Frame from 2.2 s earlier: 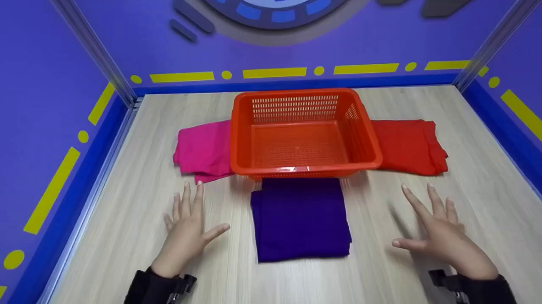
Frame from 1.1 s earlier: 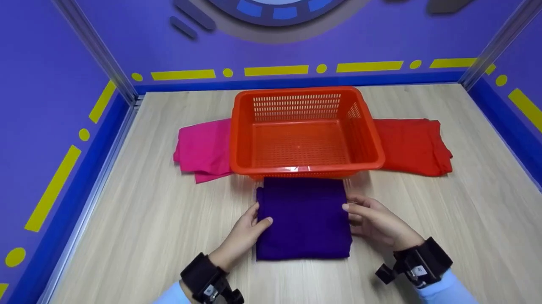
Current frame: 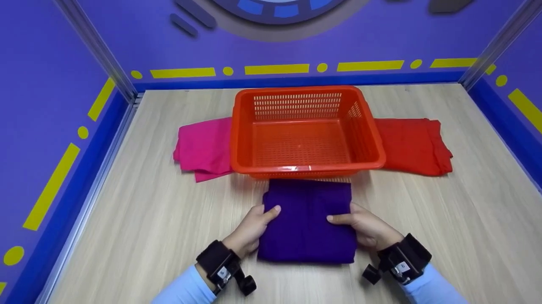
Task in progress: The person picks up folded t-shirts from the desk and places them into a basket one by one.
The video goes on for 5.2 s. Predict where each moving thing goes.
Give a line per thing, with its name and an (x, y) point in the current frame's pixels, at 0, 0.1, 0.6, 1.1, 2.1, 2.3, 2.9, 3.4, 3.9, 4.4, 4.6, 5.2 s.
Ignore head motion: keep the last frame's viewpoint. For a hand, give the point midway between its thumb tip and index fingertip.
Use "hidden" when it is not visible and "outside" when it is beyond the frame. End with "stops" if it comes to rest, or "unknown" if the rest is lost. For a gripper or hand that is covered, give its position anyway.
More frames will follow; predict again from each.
purple folded t-shirt: (307, 221) (306, 221) (309, 225) (315, 210) (303, 139) (303, 130) (300, 133) (298, 139) stops
left hand: (287, 211) (285, 211) (283, 214) (284, 200) (273, 134) (274, 131) (269, 134) (270, 140) (268, 141) (272, 147) (272, 148) (276, 134)
right hand: (328, 216) (328, 216) (330, 215) (339, 199) (331, 128) (333, 123) (328, 124) (327, 129) (329, 129) (331, 130) (328, 133) (329, 129)

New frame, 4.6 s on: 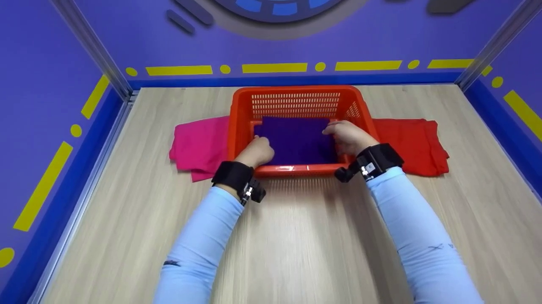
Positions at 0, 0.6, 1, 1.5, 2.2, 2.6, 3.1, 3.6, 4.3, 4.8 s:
pink folded t-shirt: (202, 147) (202, 147) (202, 147) (202, 147) (204, 145) (203, 152) (199, 171) (196, 200) (228, 222) (255, 223)
left hand: (270, 147) (274, 134) (247, 133) (211, 135) (228, 151) (225, 158) (218, 176) (215, 207) (247, 231) (276, 232)
right hand: (326, 133) (327, 129) (347, 115) (374, 120) (369, 127) stops

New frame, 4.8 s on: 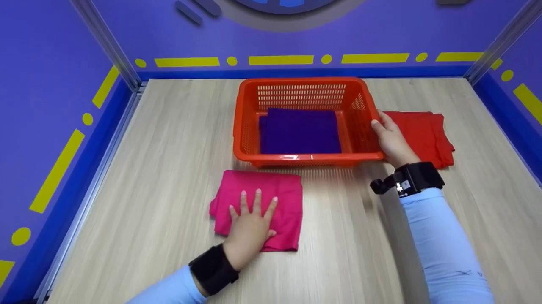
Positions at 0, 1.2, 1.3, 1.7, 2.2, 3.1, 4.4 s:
pink folded t-shirt: (259, 209) (306, 202) (306, 202) (307, 203) (307, 203) (313, 205) (318, 204)
left hand: (279, 220) (326, 210) (326, 210) (311, 208) (272, 208) (271, 199) (295, 197)
right hand: (376, 117) (375, 117) (375, 117) (375, 118) (370, 139) (344, 195) (340, 196)

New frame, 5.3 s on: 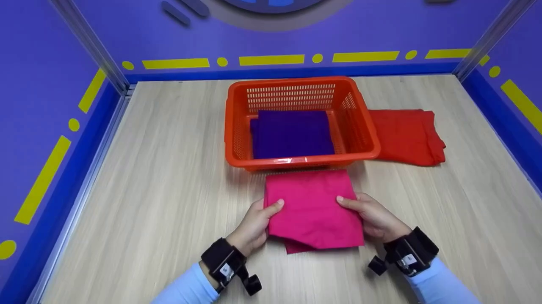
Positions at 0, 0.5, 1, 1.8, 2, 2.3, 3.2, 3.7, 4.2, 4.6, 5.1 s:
pink folded t-shirt: (313, 209) (316, 212) (320, 199) (302, 119) (301, 103) (298, 109) (295, 131) (295, 134) stops
left hand: (289, 201) (288, 205) (287, 191) (272, 114) (271, 101) (272, 108) (266, 130) (260, 132) (264, 136) stops
right hand: (337, 203) (342, 206) (349, 194) (334, 113) (330, 98) (327, 105) (323, 130) (327, 124) (323, 133) stops

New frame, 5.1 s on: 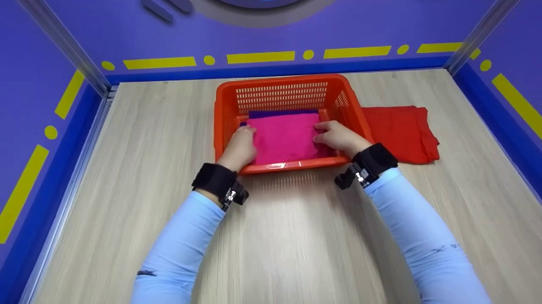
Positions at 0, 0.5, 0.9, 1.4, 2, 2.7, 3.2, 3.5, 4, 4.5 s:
red folded t-shirt: (398, 133) (398, 133) (398, 133) (398, 133) (399, 133) (403, 136) (411, 148) (417, 156) (418, 172) (414, 191)
left hand: (257, 138) (248, 124) (231, 130) (224, 133) stops
right hand: (316, 134) (317, 133) (324, 118) (374, 97) (365, 133) (366, 136) (380, 148) (387, 156) (388, 171) (382, 191)

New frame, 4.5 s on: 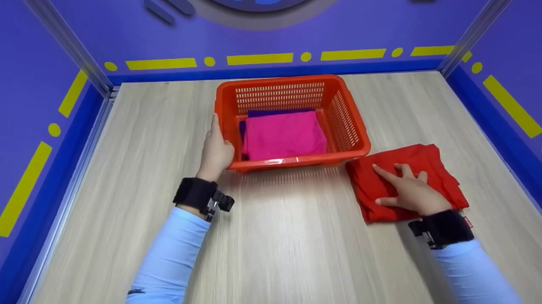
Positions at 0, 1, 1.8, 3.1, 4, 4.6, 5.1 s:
red folded t-shirt: (406, 183) (360, 200) (313, 205) (295, 204) (294, 207) (294, 208) (289, 209)
left hand: (223, 131) (223, 130) (223, 131) (223, 133) (245, 195) (251, 208) (262, 204)
right hand: (377, 188) (331, 201) (284, 206) (278, 203) (340, 187) (329, 196) (319, 196)

